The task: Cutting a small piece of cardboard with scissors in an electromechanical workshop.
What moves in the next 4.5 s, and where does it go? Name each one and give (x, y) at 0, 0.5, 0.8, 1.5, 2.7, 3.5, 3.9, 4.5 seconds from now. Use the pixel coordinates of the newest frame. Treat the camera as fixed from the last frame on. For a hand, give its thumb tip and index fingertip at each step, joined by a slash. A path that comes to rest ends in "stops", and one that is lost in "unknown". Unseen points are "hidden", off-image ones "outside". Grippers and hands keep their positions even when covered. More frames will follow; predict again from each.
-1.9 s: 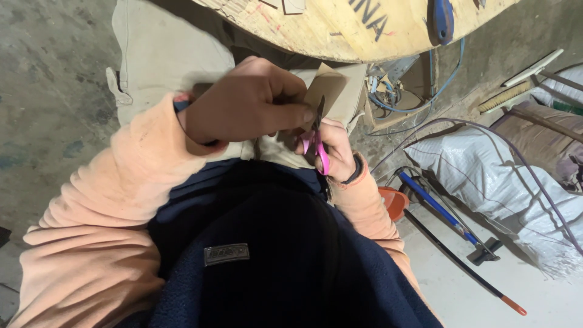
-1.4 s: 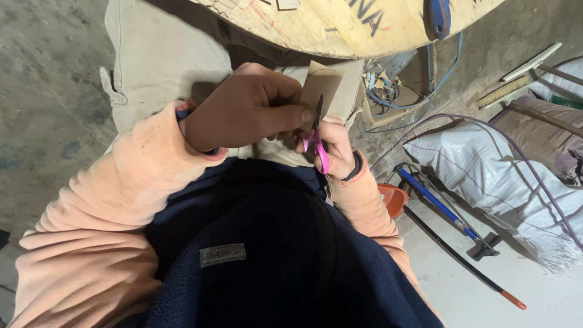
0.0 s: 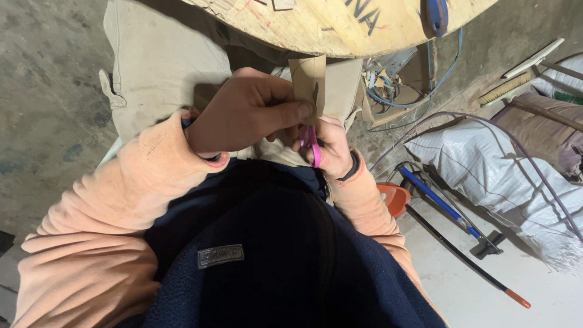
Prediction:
pink-handled scissors: (312, 131) (307, 135) (306, 135) (308, 139) (336, 84) (362, 98) (379, 18) outside
small brown cardboard piece: (307, 84) (305, 87) (307, 88) (311, 100) (310, 97) (310, 85) (297, 76) (286, 79)
left hand: (305, 109)/(307, 122) (302, 110)/(295, 109) (293, 86)/(291, 89) (299, 97)/(292, 103) (301, 73)/(283, 89) (297, 101)/(302, 87) (300, 80)/(307, 67) (281, 86)/(286, 74)
right hand: (309, 155)/(299, 144) (303, 155)/(297, 144) (303, 154)/(296, 143) (306, 153)/(295, 137) (335, 117)/(316, 112) (325, 107)/(350, 65) (360, 20)/outside outside

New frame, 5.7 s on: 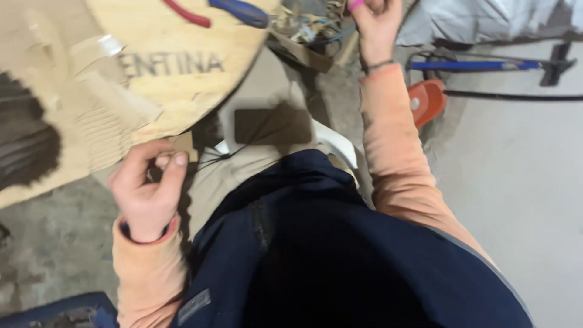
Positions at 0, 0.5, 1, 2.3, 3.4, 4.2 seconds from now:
pink-handled scissors: (355, 5) (352, 5) (247, 114) (256, 124) (223, 161) (221, 161)
small brown cardboard piece: (184, 146) (194, 138) (219, 136) (214, 161) (144, 185) (141, 184)
left hand: (181, 153)/(170, 149) (187, 156)/(182, 147) (212, 155)/(208, 142) (198, 166)/(193, 167) (151, 173)/(151, 166) (147, 171)/(151, 167)
right hand: outside (351, 3)/(344, 6) (236, 134)/(217, 103) (231, 148)/(220, 127) (230, 195)/(224, 168) (226, 189)/(225, 173)

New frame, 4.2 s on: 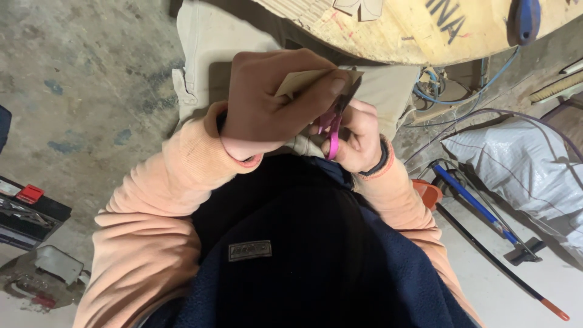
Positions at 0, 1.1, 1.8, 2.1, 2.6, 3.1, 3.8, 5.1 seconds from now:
pink-handled scissors: (337, 117) (341, 118) (335, 125) (335, 127) (342, 124) (340, 124) (333, 131) (358, 151)
small brown cardboard piece: (310, 81) (306, 83) (303, 76) (299, 75) (314, 72) (315, 73) (310, 78) (370, 106)
left hand: (340, 78)/(338, 76) (335, 88)/(333, 83) (325, 93)/(322, 90) (323, 95)/(320, 92) (329, 92)/(331, 90) (329, 97)/(321, 88) (313, 103)/(301, 97) (365, 134)/(365, 125)
right hand: (324, 145)/(320, 127) (332, 153)/(322, 131) (328, 156)/(326, 138) (328, 157)/(327, 143) (335, 154)/(327, 138) (332, 159)/(326, 138) (327, 162)/(332, 148) (347, 174)/(346, 158)

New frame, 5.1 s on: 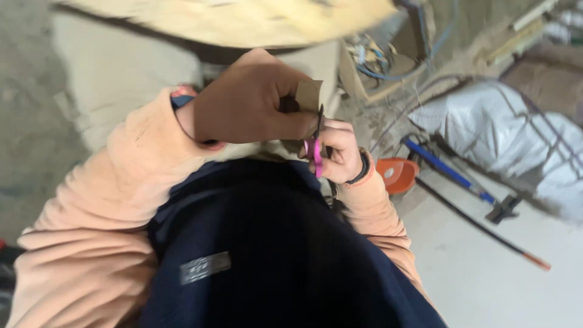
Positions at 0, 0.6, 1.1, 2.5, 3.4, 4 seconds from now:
pink-handled scissors: (316, 141) (375, 99) (377, 96) (313, 127) (313, 129) (307, 127)
small brown cardboard piece: (309, 95) (391, 79) (351, 76) (327, 82) (328, 89) (326, 89)
left hand: (309, 124)/(308, 115) (387, 91)/(385, 94) (349, 95)/(351, 86) (325, 96)/(320, 95) (325, 103)/(309, 108) (323, 103)/(307, 110)
right hand: (309, 167)/(307, 151) (365, 115)/(358, 112) (371, 101)/(359, 94) (318, 161)/(295, 137) (318, 163)/(296, 139) (304, 154)/(293, 140)

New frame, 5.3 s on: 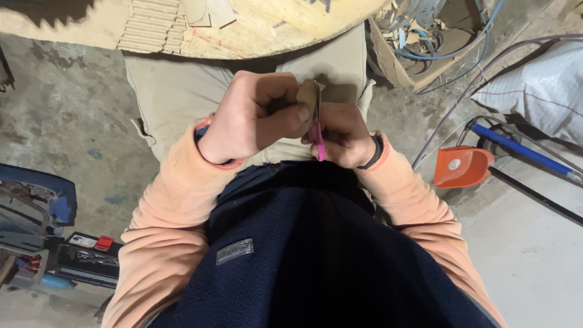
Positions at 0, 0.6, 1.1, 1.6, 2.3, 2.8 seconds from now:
small brown cardboard piece: (308, 97) (306, 103) (302, 102) (300, 102) (289, 107) (291, 113)
left hand: (303, 113)/(287, 120) (299, 122)/(293, 128) (294, 120)/(285, 125) (292, 118)/(279, 123) (279, 123)/(277, 127) (278, 127)/(266, 130)

